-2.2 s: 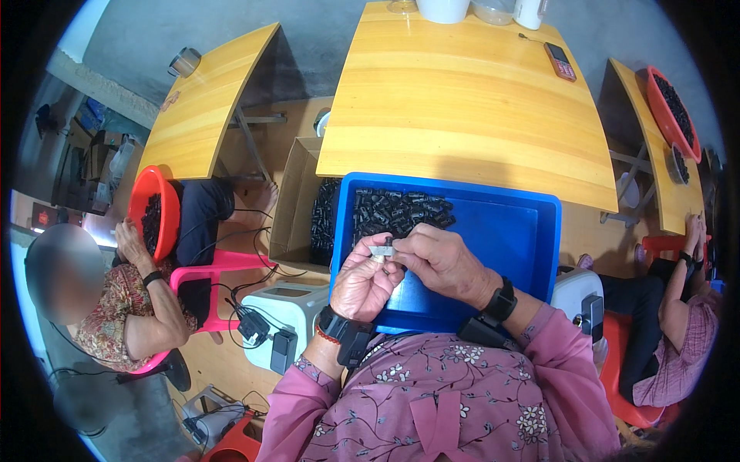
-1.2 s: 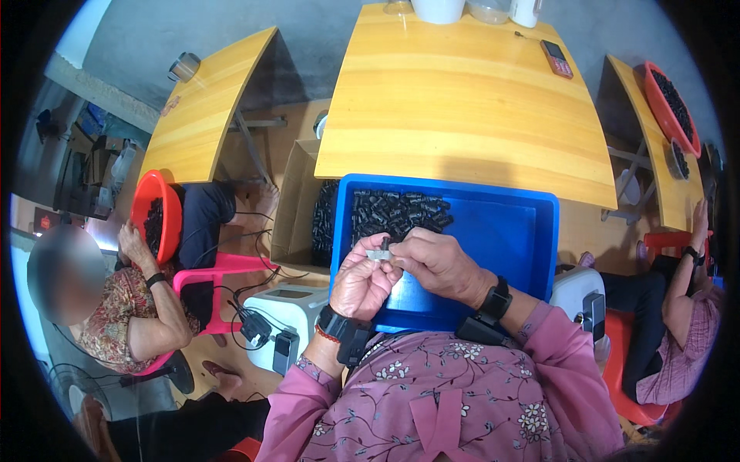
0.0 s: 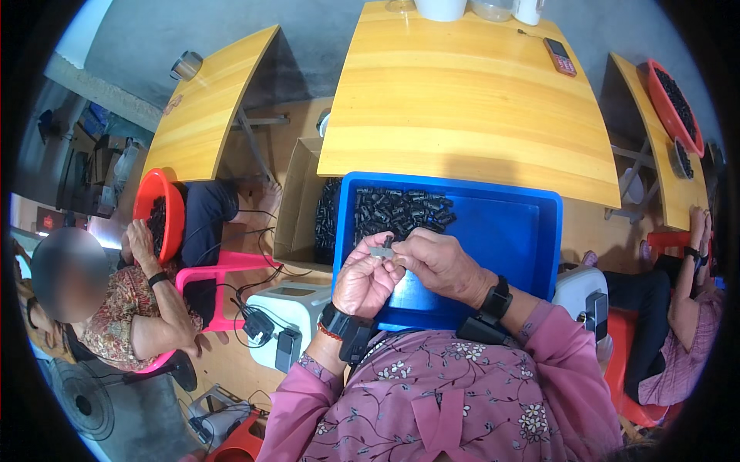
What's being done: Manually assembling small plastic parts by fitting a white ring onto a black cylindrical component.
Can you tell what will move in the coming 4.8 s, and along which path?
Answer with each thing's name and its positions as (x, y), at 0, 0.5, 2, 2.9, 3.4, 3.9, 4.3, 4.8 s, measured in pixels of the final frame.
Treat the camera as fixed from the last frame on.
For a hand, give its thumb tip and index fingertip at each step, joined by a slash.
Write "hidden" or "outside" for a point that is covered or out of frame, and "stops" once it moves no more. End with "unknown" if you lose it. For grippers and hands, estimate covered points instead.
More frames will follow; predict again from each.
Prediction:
small knife with pink handle: (391, 253) (391, 251) (410, 248) (405, 233) (403, 238) (406, 234) (400, 232) (392, 254)
small black cylindrical part: (387, 244) (388, 243) (407, 252) (396, 253) (397, 251) (397, 253) (391, 250) (388, 245)
left hand: (378, 256)/(385, 236) (380, 254)/(386, 237) (400, 251)/(402, 249) (386, 253)/(391, 249) (387, 256)/(389, 250) (387, 251)/(389, 249) (382, 252)/(383, 249) (380, 254)/(379, 247)
right hand: (404, 261)/(397, 252) (404, 259)/(396, 249) (412, 248)/(412, 244) (406, 248)/(406, 249) (402, 254)/(402, 251) (406, 251)/(400, 246) (411, 240)/(407, 237) (405, 258)/(401, 252)

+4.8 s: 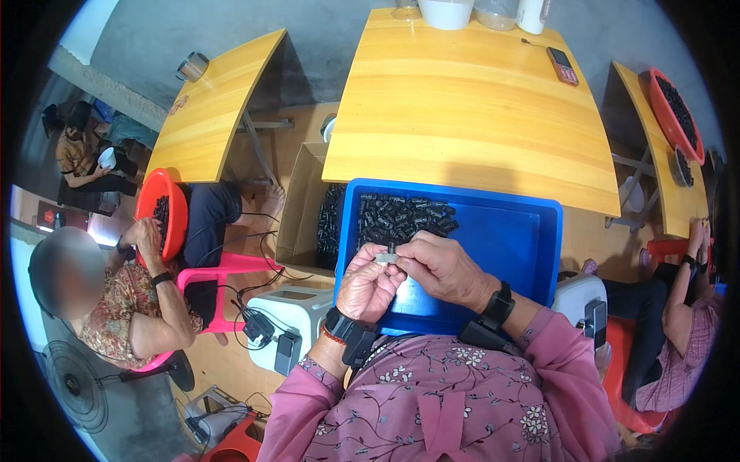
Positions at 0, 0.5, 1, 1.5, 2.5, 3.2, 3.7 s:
small knife with pink handle: (394, 259) (395, 258) (394, 254) (394, 255) (392, 250) (414, 244) (417, 241)
left hand: (383, 258)/(381, 252) (383, 259)/(384, 249) (382, 255)/(386, 247) (381, 255)/(387, 239) (380, 257)/(384, 241) (401, 251)/(405, 250) (404, 245)/(407, 244)
right hand: (407, 263)/(403, 257) (407, 263)/(402, 255) (409, 260)/(402, 251) (407, 261)/(402, 256) (405, 256)/(400, 251) (412, 251)/(415, 252) (417, 243)/(423, 249)

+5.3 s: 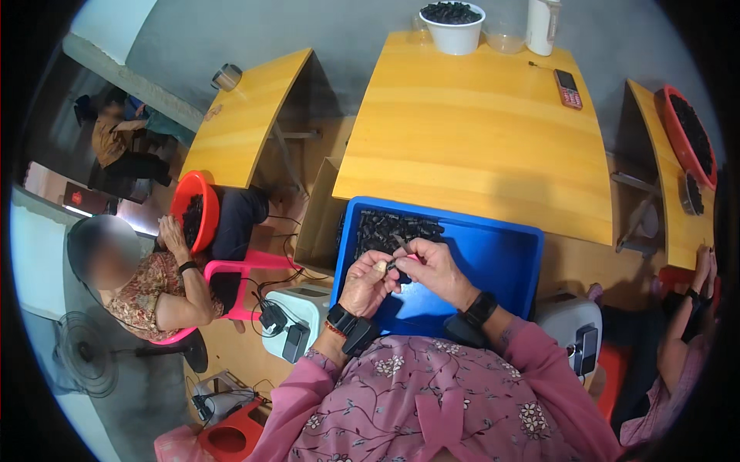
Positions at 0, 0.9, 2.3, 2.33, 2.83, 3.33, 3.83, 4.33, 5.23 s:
small knife with pink handle: (406, 248) (387, 259) (416, 222) (415, 221) (406, 242) (409, 249) (414, 244) (418, 262) (416, 256)
small black cylindrical part: (391, 266) (262, 235) hidden hidden hidden hidden hidden hidden hidden
small black cylindrical part: hidden hidden hidden hidden (386, 253) (393, 259) (392, 260) (395, 261) (402, 263)
left hand: (381, 260)/(388, 259) (265, 240)/(259, 238) (301, 234)/(306, 224) (304, 236)/(311, 226) (382, 260)/(383, 250) (391, 264)/(393, 251) (384, 259)/(392, 252) (406, 266)/(406, 257) (393, 264)/(404, 262)
right hand: (400, 261)/(400, 261) (391, 262)/(392, 256) (406, 237)/(403, 234) (407, 234)/(402, 231) (396, 254)/(394, 250) (401, 262)/(403, 261) (402, 258)/(406, 251) (405, 280)/(408, 263) (402, 274)/(401, 256)

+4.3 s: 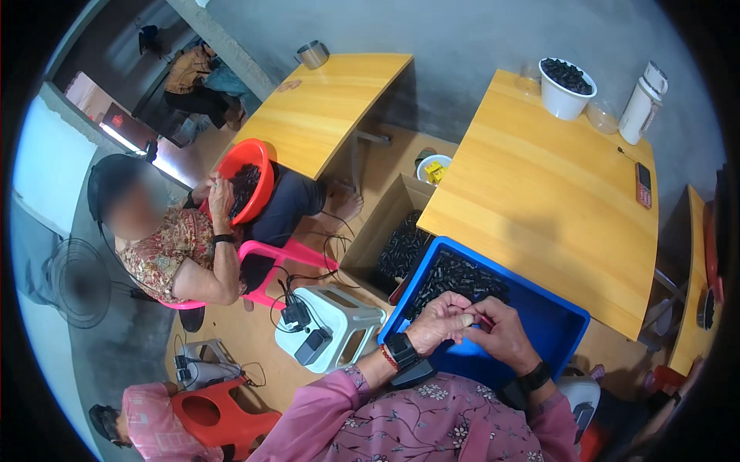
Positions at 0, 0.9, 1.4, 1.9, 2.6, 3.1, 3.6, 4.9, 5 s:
small knife with pink handle: (482, 318) (485, 313) (483, 311) (479, 310) (458, 318) (458, 317) (463, 314) stops
left hand: (468, 317)/(468, 307) (460, 314)/(469, 314) (457, 317)/(461, 315) (457, 318)/(461, 317) (446, 314)/(450, 308) (447, 314)/(448, 309) (446, 312)/(449, 310) (449, 311)/(454, 308) (451, 313)/(457, 312)
right hand: (464, 332)/(472, 316) (466, 327)/(471, 310) (471, 319)/(472, 310) (470, 318)/(467, 314) (464, 326)/(465, 316) (465, 326)/(463, 317) (471, 319)/(470, 311) (472, 315)/(471, 321) (472, 313)/(472, 320)

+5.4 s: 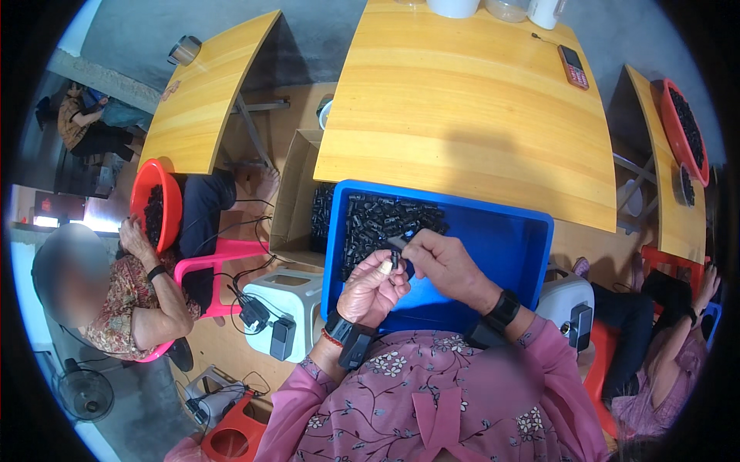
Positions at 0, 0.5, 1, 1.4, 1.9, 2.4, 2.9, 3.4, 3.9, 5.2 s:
small knife with pink handle: (402, 245) (408, 246) (408, 238) (399, 248) (388, 266) (388, 263) (388, 267) (386, 263) (389, 262) (397, 275)
left hand: (384, 261)/(391, 256) (382, 264)/(384, 257) (378, 259)/(383, 252) (376, 258)/(381, 251) (378, 266)/(380, 253) (380, 266)/(377, 253) (378, 269)/(376, 257) (378, 266)/(376, 255) (374, 263)/(375, 259) (272, 235)/(270, 226)
right hand: (408, 253)/(412, 261) (404, 262)/(408, 264) (411, 249)/(412, 262) (411, 250)/(410, 261) (399, 266)/(401, 266) (400, 266)/(398, 267) (399, 270)/(398, 270) (397, 266)/(396, 266) (401, 265)/(400, 263) (408, 277)/(413, 270)

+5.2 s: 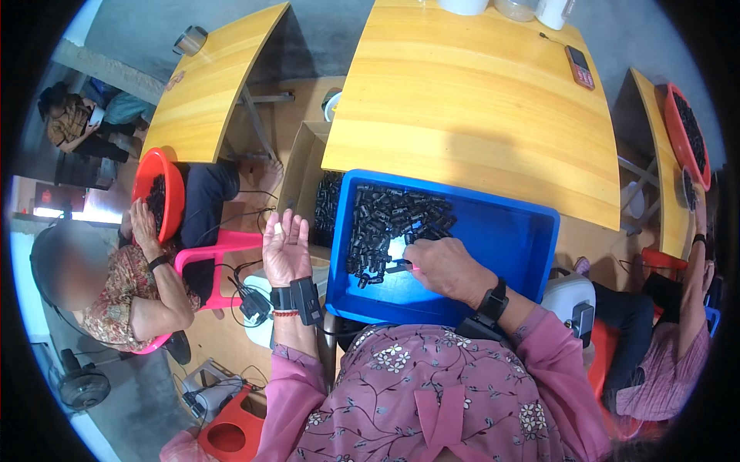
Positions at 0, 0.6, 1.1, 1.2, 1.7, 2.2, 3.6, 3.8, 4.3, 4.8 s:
small knife with pink handle: (402, 267) (417, 241) (419, 230) (420, 229) (421, 239) (427, 225) (398, 255) (398, 253) (398, 253) (404, 247)
small black cylindrical part: hidden (400, 244) (401, 246) (401, 245) (407, 256) (401, 248) (393, 245) (393, 244) (390, 245) (390, 256)
left hand: (277, 225)/(275, 216) (376, 247)/(377, 234) (391, 249)/(395, 247) (392, 250)/(396, 247) (393, 254)/(401, 251) (392, 253)/(396, 248) (386, 258)/(387, 247) (385, 255)/(385, 246) (384, 254)/(385, 246) (378, 259)/(382, 253)
right hand: (413, 269)/(418, 262) (410, 248)/(415, 243) (413, 247)/(417, 251) (414, 248)/(418, 255) (413, 256)/(411, 255) (418, 241)/(418, 241) (411, 263)/(403, 245) (410, 262)/(403, 244) (410, 257)/(401, 242) (416, 252)/(409, 238)

